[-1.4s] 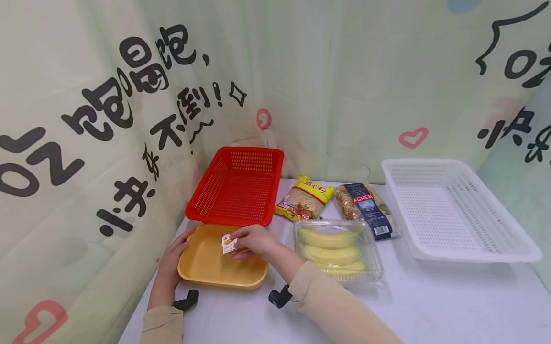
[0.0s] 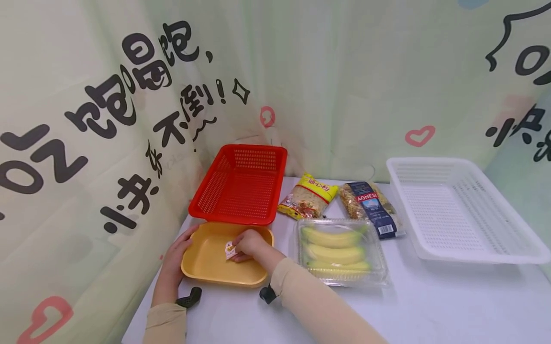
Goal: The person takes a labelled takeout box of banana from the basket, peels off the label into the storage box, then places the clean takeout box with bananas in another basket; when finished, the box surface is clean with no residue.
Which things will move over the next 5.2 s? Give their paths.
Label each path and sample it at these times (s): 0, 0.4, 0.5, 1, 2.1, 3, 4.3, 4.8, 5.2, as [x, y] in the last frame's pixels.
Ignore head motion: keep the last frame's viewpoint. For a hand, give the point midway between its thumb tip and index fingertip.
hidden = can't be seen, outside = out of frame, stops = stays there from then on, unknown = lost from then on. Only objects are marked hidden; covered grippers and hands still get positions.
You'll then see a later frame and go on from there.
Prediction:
left hand: [204, 230] [204, 229] [205, 229] [205, 230] [204, 230] [203, 229] [203, 230] [198, 227] [191, 221]
right hand: [242, 246] [242, 247] [242, 248] [242, 249] [245, 249] [247, 241] [392, 234] [387, 236] [386, 236]

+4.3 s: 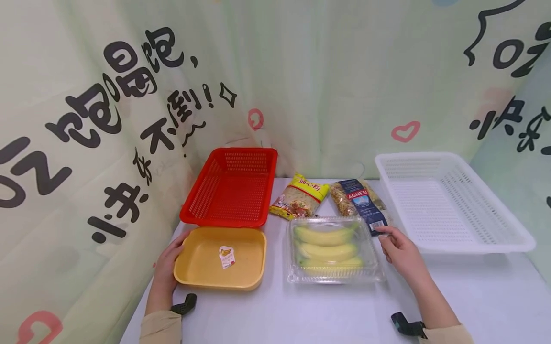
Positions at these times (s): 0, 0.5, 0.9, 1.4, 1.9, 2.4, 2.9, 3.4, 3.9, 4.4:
left hand: [195, 235] [190, 233] [182, 226] [261, 227] [297, 234] stops

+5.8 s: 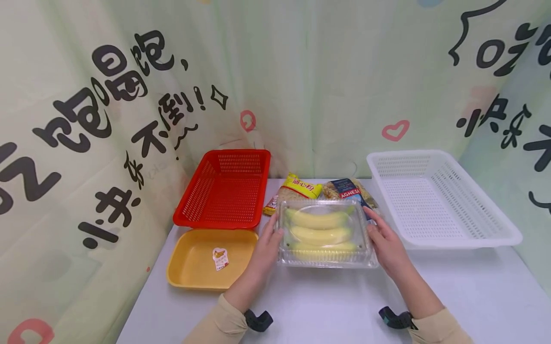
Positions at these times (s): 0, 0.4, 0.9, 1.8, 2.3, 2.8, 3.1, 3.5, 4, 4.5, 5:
clear plastic takeout box of bananas: [323, 232] [320, 227] [317, 221] [313, 222] [310, 217] [309, 214] [310, 212] [311, 216] [309, 217] [306, 216] [300, 209]
left hand: [287, 218] [283, 209] [279, 192] [283, 191] [279, 191] [278, 189] [279, 188] [283, 187] [285, 190] [280, 195] [271, 192]
right hand: [371, 213] [368, 210] [368, 207] [365, 208] [366, 217] [362, 222] [364, 221] [366, 220] [365, 216] [361, 208] [354, 199]

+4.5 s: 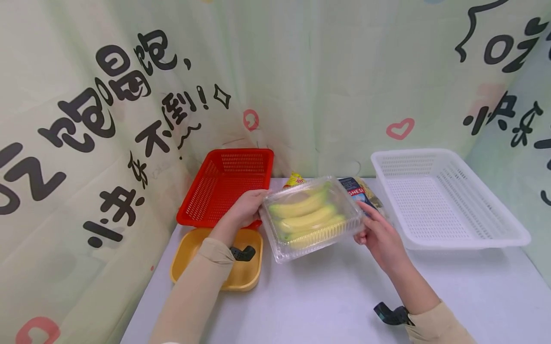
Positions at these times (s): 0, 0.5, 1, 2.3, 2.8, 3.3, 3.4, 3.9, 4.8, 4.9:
clear plastic takeout box of bananas: [309, 216] [303, 209] [293, 198] [288, 190] [287, 191] [286, 189] [285, 187] [280, 185] [267, 179] [265, 178]
left hand: [283, 195] [274, 191] [263, 189] [262, 187] [263, 183] [264, 182] [263, 181] [257, 179] [248, 177] [245, 177]
right hand: [365, 208] [357, 198] [346, 185] [326, 185] [326, 184] [324, 180] [323, 181] [316, 186] [301, 176] [297, 175]

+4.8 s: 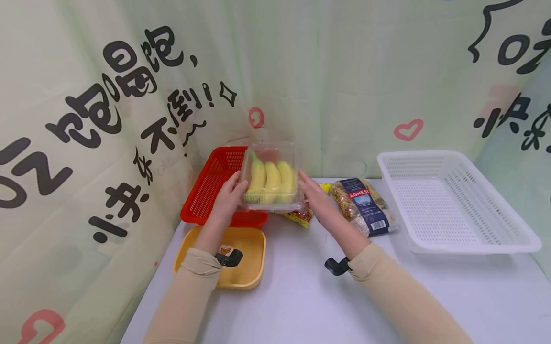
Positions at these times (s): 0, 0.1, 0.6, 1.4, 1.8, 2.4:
clear plastic takeout box of bananas: [271, 178] [269, 177] [255, 174] [239, 178] [236, 180] hidden
left hand: [252, 176] [250, 176] [237, 175] [222, 180] [219, 183] unknown
right hand: [306, 176] [302, 175] [286, 175] [266, 183] [262, 186] unknown

